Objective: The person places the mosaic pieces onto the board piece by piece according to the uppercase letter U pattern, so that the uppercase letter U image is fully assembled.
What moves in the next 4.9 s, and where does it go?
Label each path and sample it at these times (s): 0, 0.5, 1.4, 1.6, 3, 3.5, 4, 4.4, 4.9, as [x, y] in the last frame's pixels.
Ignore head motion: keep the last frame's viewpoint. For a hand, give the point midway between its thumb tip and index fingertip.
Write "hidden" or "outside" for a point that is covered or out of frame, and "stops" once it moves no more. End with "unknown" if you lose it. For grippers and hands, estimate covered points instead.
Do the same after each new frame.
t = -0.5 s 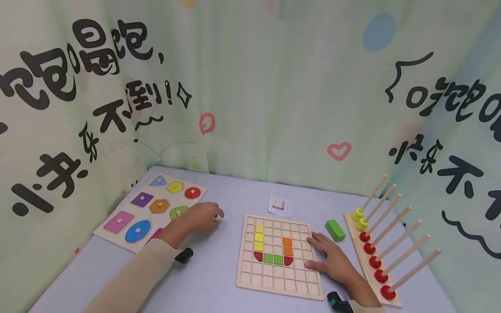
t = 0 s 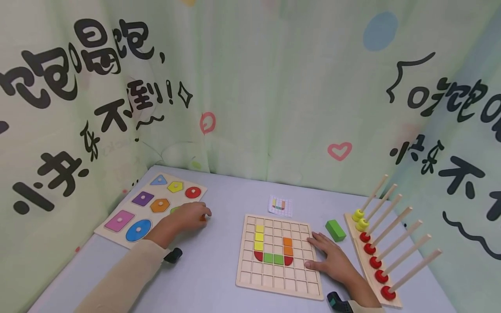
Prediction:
orange square mosaic tile: hidden [201, 219] [206, 220] [208, 219] [234, 219] [249, 222] [264, 226] [273, 229] [281, 230]
left hand: [217, 220] [211, 219] [216, 219] [218, 220] [243, 220] [257, 224] [273, 227] [281, 229] [290, 230]

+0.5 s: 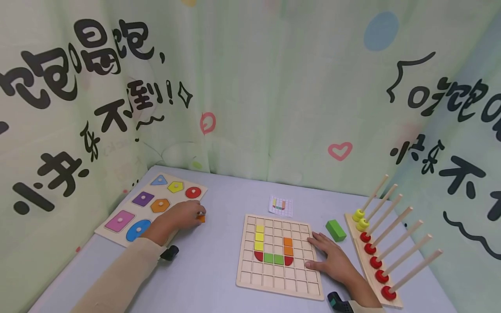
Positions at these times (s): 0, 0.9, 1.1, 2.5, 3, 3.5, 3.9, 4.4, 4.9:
orange square mosaic tile: [201, 219] [206, 220] [208, 219] [235, 219] [249, 223] [264, 226] [273, 229] [281, 230] [288, 232]
left hand: [211, 219] [216, 220] [218, 220] [243, 220] [257, 224] [273, 227] [282, 230] [290, 231] [295, 232]

